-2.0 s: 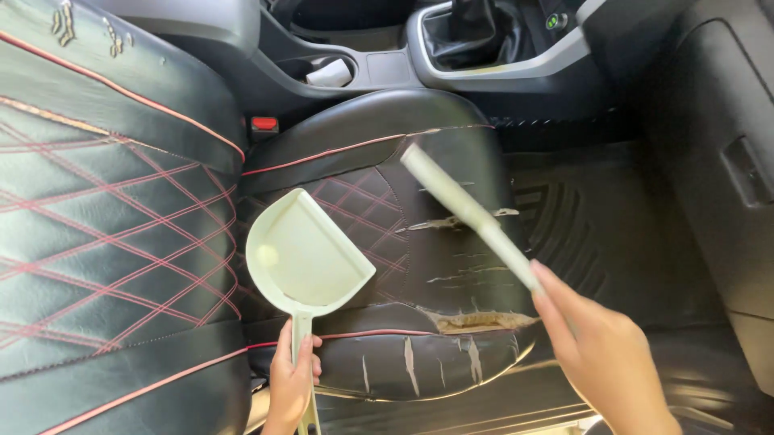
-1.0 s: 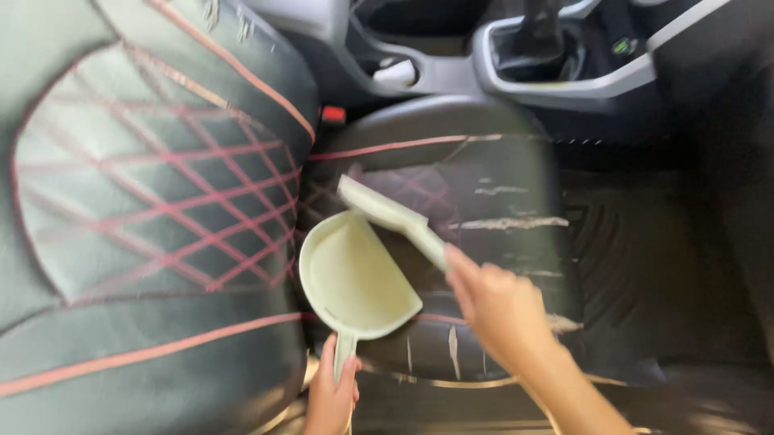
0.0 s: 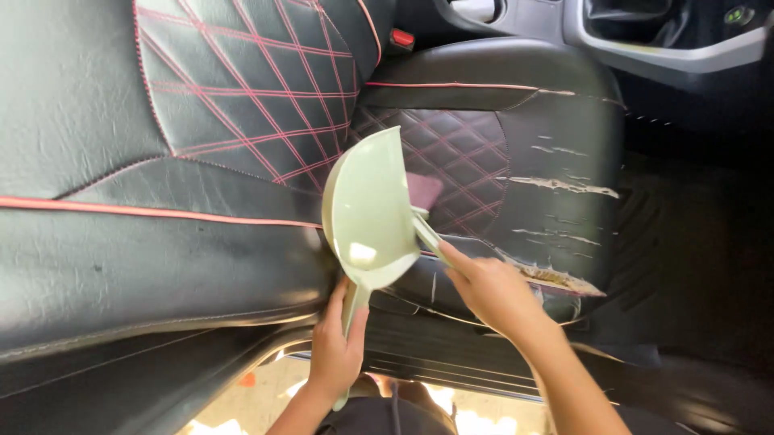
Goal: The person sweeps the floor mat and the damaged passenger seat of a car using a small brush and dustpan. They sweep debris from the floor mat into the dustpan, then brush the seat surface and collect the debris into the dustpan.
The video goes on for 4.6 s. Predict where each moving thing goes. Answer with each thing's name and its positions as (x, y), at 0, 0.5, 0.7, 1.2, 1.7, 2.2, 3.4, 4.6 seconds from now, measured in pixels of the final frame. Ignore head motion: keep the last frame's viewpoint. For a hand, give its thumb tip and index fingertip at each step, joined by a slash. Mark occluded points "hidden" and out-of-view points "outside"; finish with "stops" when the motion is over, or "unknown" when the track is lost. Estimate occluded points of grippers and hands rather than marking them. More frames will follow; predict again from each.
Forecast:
pale green dustpan: (368, 217) (365, 183) (377, 179) (414, 187) (419, 198) (402, 205) (347, 347) (339, 346)
pale green hand brush with dark bristles: (418, 210) (406, 287) (483, 268) (468, 314) (435, 310) (470, 321) (502, 300) (457, 370)
left hand: (362, 310)/(347, 277) (361, 288)/(346, 257) (366, 288)/(354, 254) (387, 282)/(380, 253) (376, 286)/(372, 255) (374, 290)/(370, 260) outside/(316, 403) (326, 398)/(322, 383)
right hand: (452, 276)/(440, 243) (479, 371)/(465, 329) (557, 399)/(555, 352) outside/(553, 419) outside/(504, 386) outside/(553, 429) outside/(575, 400) outside/(502, 421)

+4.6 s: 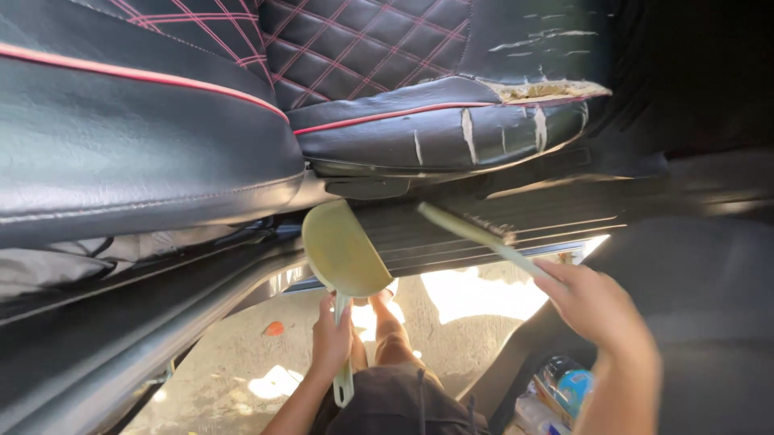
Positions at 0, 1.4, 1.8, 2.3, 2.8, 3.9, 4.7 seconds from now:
pale green dustpan: (342, 255) (334, 257) (337, 256) (359, 251) (346, 256) (342, 281) (347, 275)
pale green hand brush with dark bristles: (472, 231) (390, 222) (504, 216) (497, 211) (470, 211) (453, 217) (434, 215)
left hand: (345, 306)/(337, 296) (332, 311)/(325, 297) (331, 310)/(325, 296) (351, 301)/(344, 289) (342, 307)/(336, 295) (343, 338)/(335, 318) (346, 328)/(340, 317)
right hand: (543, 277)/(532, 265) (432, 267)/(445, 278) (536, 287)/(541, 271) (494, 271)/(477, 273) (468, 262)/(450, 265) (461, 266)/(448, 249) (460, 260)/(443, 242)

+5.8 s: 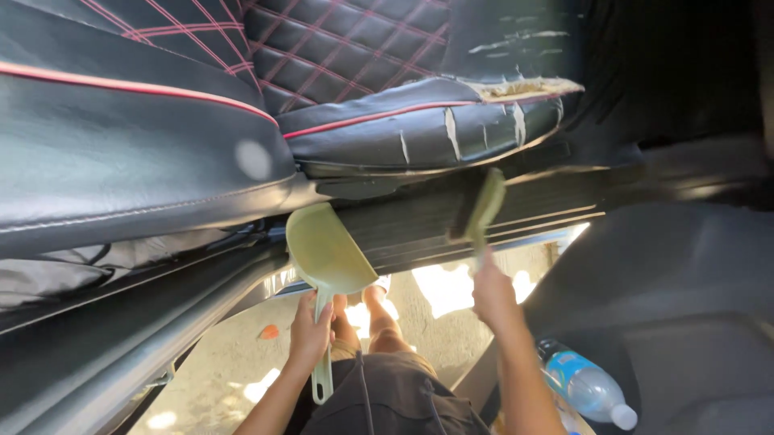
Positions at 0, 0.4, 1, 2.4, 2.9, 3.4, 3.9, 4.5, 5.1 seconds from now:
pale green dustpan: (327, 254) (331, 251) (361, 249) (332, 253) (336, 250) (329, 256) (343, 266) (353, 274) (374, 276)
pale green hand brush with dark bristles: (484, 208) (434, 228) (416, 224) (379, 238) (399, 218) (329, 221) (304, 201) (312, 216) (335, 228)
left hand: (328, 304)/(321, 293) (331, 299)/(325, 292) (364, 301)/(355, 288) (341, 299)/(334, 290) (340, 298)/(336, 289) (337, 304)/(328, 291) (340, 308)/(335, 296) (348, 310)/(339, 297) (368, 317)/(360, 303)
right hand: (485, 292)/(490, 243) (481, 289)/(470, 269) (464, 288)/(458, 305) (516, 338)/(494, 302) (532, 338)/(516, 298) (415, 320)/(401, 290) (376, 315)/(362, 277) (389, 327)/(368, 295) (411, 330)/(390, 298)

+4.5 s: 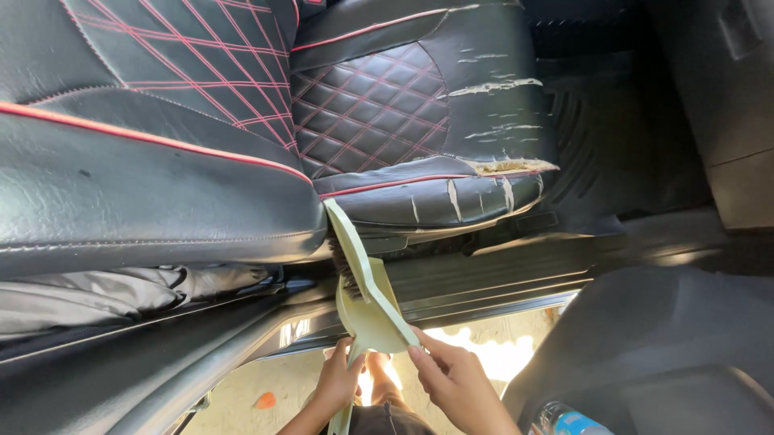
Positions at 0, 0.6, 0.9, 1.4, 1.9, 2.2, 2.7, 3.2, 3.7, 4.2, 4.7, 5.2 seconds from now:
pale green dustpan: (369, 319) (389, 321) (390, 323) (391, 323) (387, 322) (385, 317) (398, 314) (449, 294) (420, 289) (362, 301) (348, 309) (354, 311)
pale green hand brush with dark bristles: (350, 254) (366, 266) (371, 270) (370, 271) (391, 274) (426, 258) (430, 247) (569, 213) (526, 162) (407, 196) (392, 252) (272, 340)
left hand: (364, 353)/(355, 342) (383, 359)/(374, 347) (383, 361)/(376, 352) (384, 365)/(379, 353) (379, 361)/(373, 351) (377, 359)/(370, 348) (385, 354)/(381, 343) (423, 343)/(421, 328) (402, 334)/(396, 322) (357, 348)/(352, 340) (344, 354)/(343, 345) (342, 349)/(346, 349)
right hand: (413, 348)/(392, 324) (430, 354)/(410, 330) (438, 359)/(416, 333) (440, 359)/(424, 333) (466, 370)/(448, 339) (511, 370)/(492, 336) (512, 370)/(494, 337) (569, 329)/(574, 308) (564, 290)/(564, 262) (485, 300)/(477, 270) (489, 342)/(468, 299) (464, 419)/(430, 368)

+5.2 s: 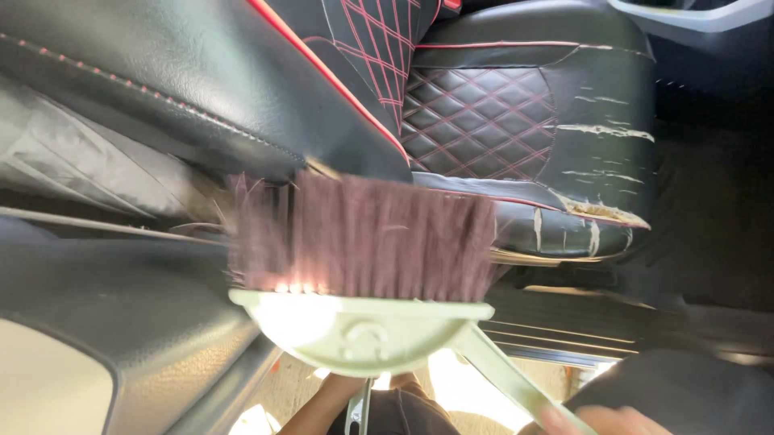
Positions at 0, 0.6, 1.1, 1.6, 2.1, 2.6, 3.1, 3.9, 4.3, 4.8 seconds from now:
pale green dustpan: (396, 306) (399, 310) (390, 298) (398, 301) (421, 305) (440, 306) (464, 301) (500, 308) (514, 305) (548, 305)
pale green hand brush with dark bristles: (365, 304) (387, 264) (426, 282) (420, 291) (449, 307) (460, 306) (485, 298) (523, 317) (537, 313) (573, 313)
left hand: (380, 337)/(381, 338) (382, 338)/(379, 326) (383, 338)/(380, 326) (389, 346)/(379, 327) (417, 341)/(413, 331) (434, 340)/(435, 330) (450, 340)/(449, 327) (449, 332)/(450, 324) (487, 336)/(481, 329) (533, 362)/(524, 366)
right hand: (531, 433)/(520, 374) (494, 359)/(483, 317) (483, 350)/(477, 323) (468, 369)/(465, 351) (442, 366)/(437, 370) (439, 368)/(430, 376) (449, 355)/(436, 352) (465, 358)/(452, 363) (471, 361)/(460, 358) (510, 372)/(512, 360)

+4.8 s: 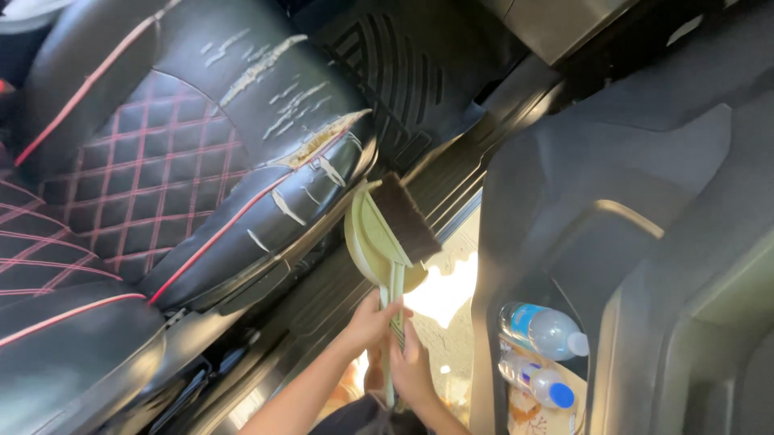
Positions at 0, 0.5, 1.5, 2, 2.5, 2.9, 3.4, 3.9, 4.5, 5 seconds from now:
pale green dustpan: (373, 242) (397, 192) (411, 178) (414, 183) (409, 186) (415, 155) (394, 210) (366, 252) (351, 280) (337, 294)
pale green hand brush with dark bristles: (394, 227) (422, 181) (516, 14) (511, 69) (523, 48) (527, 23) (511, 108) (473, 131) (419, 183) (455, 160)
left hand: (400, 298)/(401, 305) (406, 243)/(409, 245) (403, 233)/(404, 235) (403, 237)/(405, 246) (401, 240)/(405, 245) (408, 219)/(413, 217) (389, 263)/(390, 257) (359, 300)/(360, 304) (350, 326)/(353, 328) (334, 341)/(334, 339)
right hand: (387, 330)/(389, 310) (428, 271)/(424, 288) (511, 136)/(532, 105) (516, 153)/(531, 136) (537, 150)/(551, 131) (532, 155)/(554, 126) (517, 188)/(529, 173) (492, 198)/(500, 188) (437, 224)/(438, 217) (465, 213)/(469, 206)

